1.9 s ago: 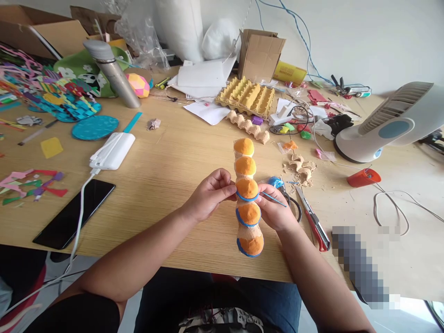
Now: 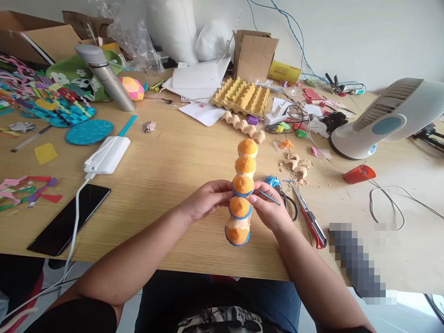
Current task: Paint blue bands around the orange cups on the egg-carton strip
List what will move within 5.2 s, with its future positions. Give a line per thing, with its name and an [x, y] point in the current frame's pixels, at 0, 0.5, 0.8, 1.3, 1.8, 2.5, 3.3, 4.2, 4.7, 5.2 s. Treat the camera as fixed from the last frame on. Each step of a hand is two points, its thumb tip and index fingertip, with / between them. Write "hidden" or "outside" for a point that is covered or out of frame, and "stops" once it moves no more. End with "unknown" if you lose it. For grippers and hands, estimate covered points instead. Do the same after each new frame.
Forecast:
left hand: [237, 192]/[239, 190] [236, 193]/[239, 192] [237, 193]/[241, 192] [238, 194]/[243, 193] [239, 196]/[242, 194] [239, 196]/[243, 195] [238, 194]/[241, 192] [238, 195]/[241, 193] [240, 199]/[240, 198] [242, 201]/[239, 199]
right hand: [250, 197]/[250, 191] [248, 197]/[249, 193] [251, 195]/[250, 193] [254, 193]/[252, 195] [256, 191]/[254, 197] [258, 189]/[254, 196] [250, 197]/[251, 192] [250, 197]/[252, 191] [249, 200]/[251, 192] [247, 200]/[250, 194]

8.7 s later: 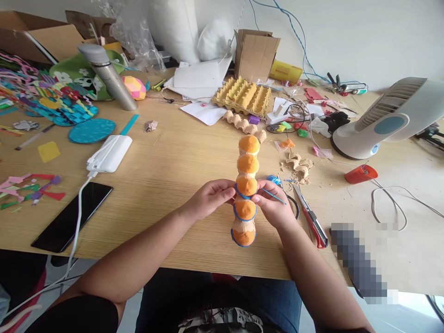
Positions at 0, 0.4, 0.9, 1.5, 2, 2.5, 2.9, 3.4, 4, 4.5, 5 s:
thin blue brush-like tool: [273, 196] [272, 197] [276, 203] [270, 196] [271, 203] stops
right hand: [251, 197]/[254, 190] [257, 190]/[251, 188] [264, 201]/[267, 203] [257, 195]/[259, 199] [253, 199]/[254, 202] [252, 199]/[252, 202] [251, 199]/[252, 201] [254, 199]/[256, 203] [252, 200]/[255, 204] [251, 198]/[253, 202] [254, 198]/[258, 202]

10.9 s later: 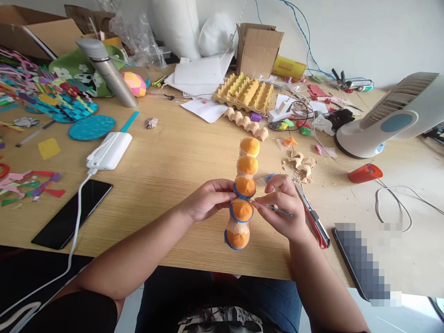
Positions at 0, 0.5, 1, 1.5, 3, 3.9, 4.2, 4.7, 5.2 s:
thin blue brush-like tool: [273, 208] [272, 208] [271, 207] [271, 205] [276, 201] [272, 203] [274, 201] stops
right hand: [255, 202]/[256, 207] [254, 203]/[256, 207] [254, 199]/[253, 205] [255, 199]/[256, 204] [262, 198]/[266, 203] [257, 203]/[261, 206] [256, 200]/[261, 204] [257, 197]/[264, 203] [261, 199]/[266, 204]

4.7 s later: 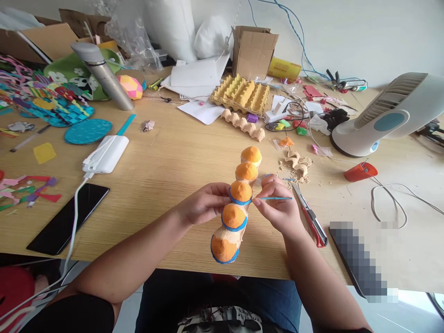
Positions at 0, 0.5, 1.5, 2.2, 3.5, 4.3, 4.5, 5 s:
thin blue brush-like tool: [270, 199] [271, 200] [271, 199] [272, 200] [271, 209] [269, 206] [270, 198] [263, 201]
right hand: [253, 197]/[261, 203] [258, 200]/[263, 204] [256, 197]/[262, 202] [256, 199]/[262, 204] [250, 203]/[259, 211] [251, 199]/[256, 207] [254, 194]/[258, 201] [247, 198]/[251, 202]

